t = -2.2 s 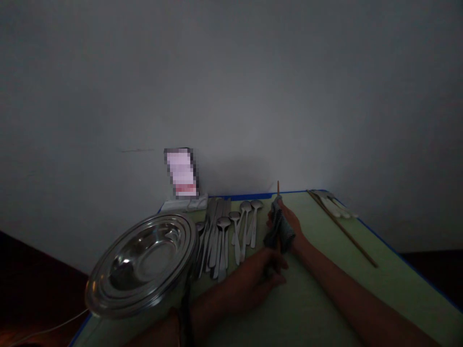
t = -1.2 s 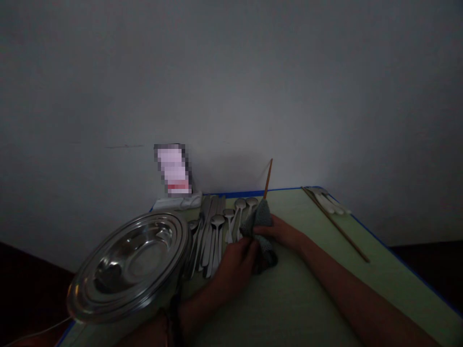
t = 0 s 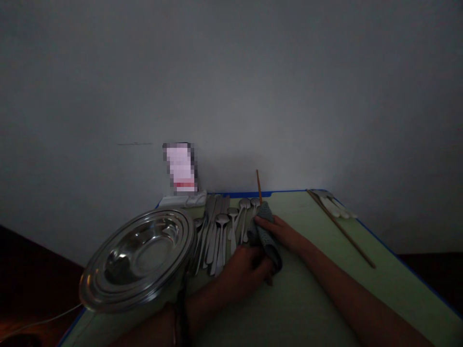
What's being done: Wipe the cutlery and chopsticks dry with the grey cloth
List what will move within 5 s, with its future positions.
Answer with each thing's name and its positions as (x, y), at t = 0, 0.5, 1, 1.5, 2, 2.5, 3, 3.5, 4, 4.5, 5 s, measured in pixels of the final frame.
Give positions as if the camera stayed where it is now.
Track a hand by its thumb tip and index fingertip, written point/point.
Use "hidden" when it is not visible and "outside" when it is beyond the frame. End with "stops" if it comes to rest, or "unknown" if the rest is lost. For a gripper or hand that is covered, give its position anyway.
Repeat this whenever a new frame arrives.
grey cloth: (263, 233) (257, 222) (252, 194) (251, 192) (247, 192) (245, 184) (244, 190) (246, 214) (246, 203) (246, 183) (245, 178)
left hand: (271, 258)/(273, 277) (269, 254)/(267, 274) (270, 254)/(269, 270) (270, 251)/(267, 270) (270, 253)/(266, 272) (270, 255)/(267, 272) (268, 250)/(265, 269) (266, 246)/(264, 263) (266, 245)/(267, 263) stops
right hand: (255, 218)/(253, 227) (251, 201)/(257, 217) (252, 177)/(252, 184) (256, 170)/(259, 180) (253, 179)/(252, 184) (252, 174)/(251, 177) (252, 181)/(252, 186) (254, 199)/(254, 204) (255, 188)/(254, 193) (253, 172)/(253, 176) (254, 169)/(254, 173)

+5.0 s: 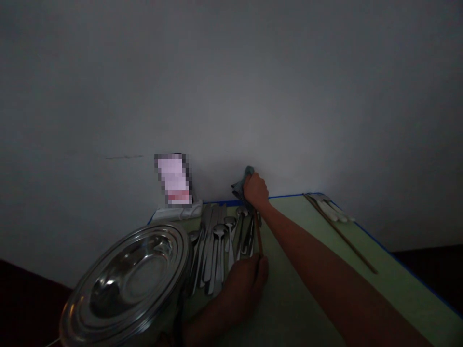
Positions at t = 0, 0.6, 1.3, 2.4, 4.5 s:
grey cloth: (242, 187) (239, 222) (245, 225) (243, 232) (257, 213)
wooden chopstick: (258, 229) (249, 218) (250, 215) (246, 219) (261, 219)
left hand: (267, 258)/(270, 274) (266, 260)/(274, 268) (272, 265)/(274, 274) (271, 268)/(275, 272) (269, 259)/(268, 282)
right hand: (250, 177)/(250, 181) (249, 204)/(247, 207) (249, 207)/(245, 215) (241, 212)/(240, 218) (263, 188)/(253, 191)

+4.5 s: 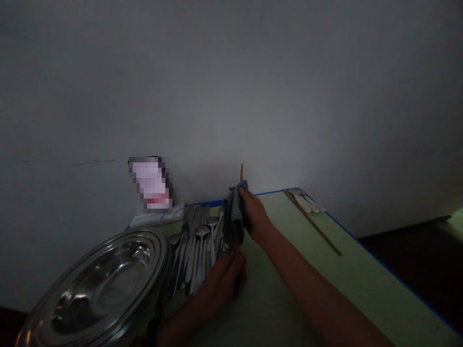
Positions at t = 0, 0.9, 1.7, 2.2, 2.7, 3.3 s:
grey cloth: (234, 212) hidden (232, 201) (236, 202) (246, 197) (242, 214)
wooden chopstick: (238, 218) (257, 218) (239, 213) (245, 215) (249, 214) (243, 218)

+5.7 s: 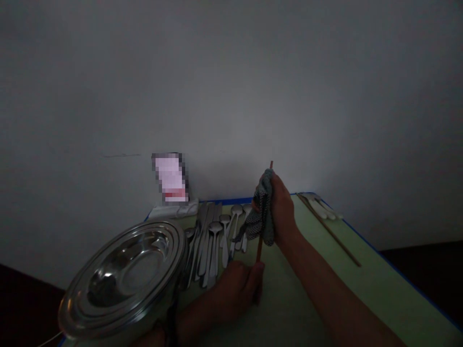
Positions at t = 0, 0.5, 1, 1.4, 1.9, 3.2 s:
grey cloth: (261, 209) (273, 203) (266, 204) (286, 197) (266, 204) (241, 174)
wooden chopstick: (263, 229) (267, 225) (264, 222) (278, 224) (267, 217) (252, 172)
left hand: (264, 263)/(258, 307) (263, 261)/(257, 294) (260, 252)/(255, 291) (264, 278)/(264, 295) (258, 264)/(255, 293) (233, 207)/(233, 224)
right hand: (275, 173)/(264, 183) (285, 166)/(275, 176) (282, 167)/(270, 179) (306, 160)/(292, 171) (286, 168)/(272, 182) (242, 161)/(243, 162)

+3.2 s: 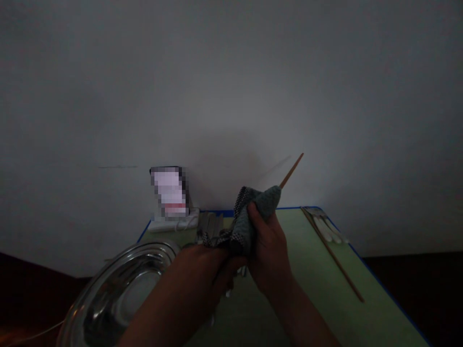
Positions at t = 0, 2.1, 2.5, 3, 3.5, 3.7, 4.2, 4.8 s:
grey cloth: (250, 214) (272, 220) (248, 225) (250, 252) (264, 281) (251, 282) (252, 284) (275, 289)
wooden chopstick: (262, 212) (249, 243) (243, 235) (252, 226) (266, 258) (271, 259) (267, 259) (264, 264)
left hand: (239, 258)/(237, 271) (214, 283)/(218, 292) (220, 281)/(225, 286) (209, 240)/(209, 227) (214, 246)/(213, 246) (222, 254)/(224, 254) (223, 257)/(225, 259) (215, 265)/(215, 273)
right hand: (251, 204)/(252, 194) (300, 196)/(277, 204) (273, 203)/(257, 199) (245, 221)/(236, 227) (241, 262)/(240, 261) (233, 262)/(234, 263) (230, 270)/(232, 267) (249, 274)/(244, 271)

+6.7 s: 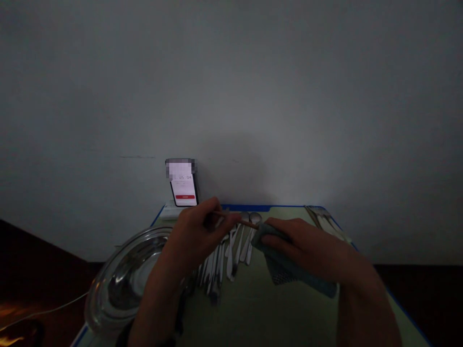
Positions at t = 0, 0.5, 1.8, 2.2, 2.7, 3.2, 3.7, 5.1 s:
grey cloth: (284, 259) (270, 268) (271, 256) (278, 225) (269, 209) (270, 212) (270, 210) (282, 203)
wooden chopstick: (266, 231) (273, 245) (275, 235) (280, 201) (262, 216) stops
left hand: (234, 216)/(214, 228) (246, 230)/(230, 244) (248, 226)/(245, 228) (231, 212)/(230, 218) (247, 245)/(246, 259) (244, 233)/(245, 241) (240, 241)/(241, 250) (239, 232)/(237, 246)
right hand: (264, 237)/(263, 242) (248, 244)/(249, 249) (250, 236)/(247, 238) (271, 197)/(268, 206) (284, 182)/(277, 187) (283, 186)/(283, 197) (289, 185)/(283, 194) (295, 186)/(289, 186)

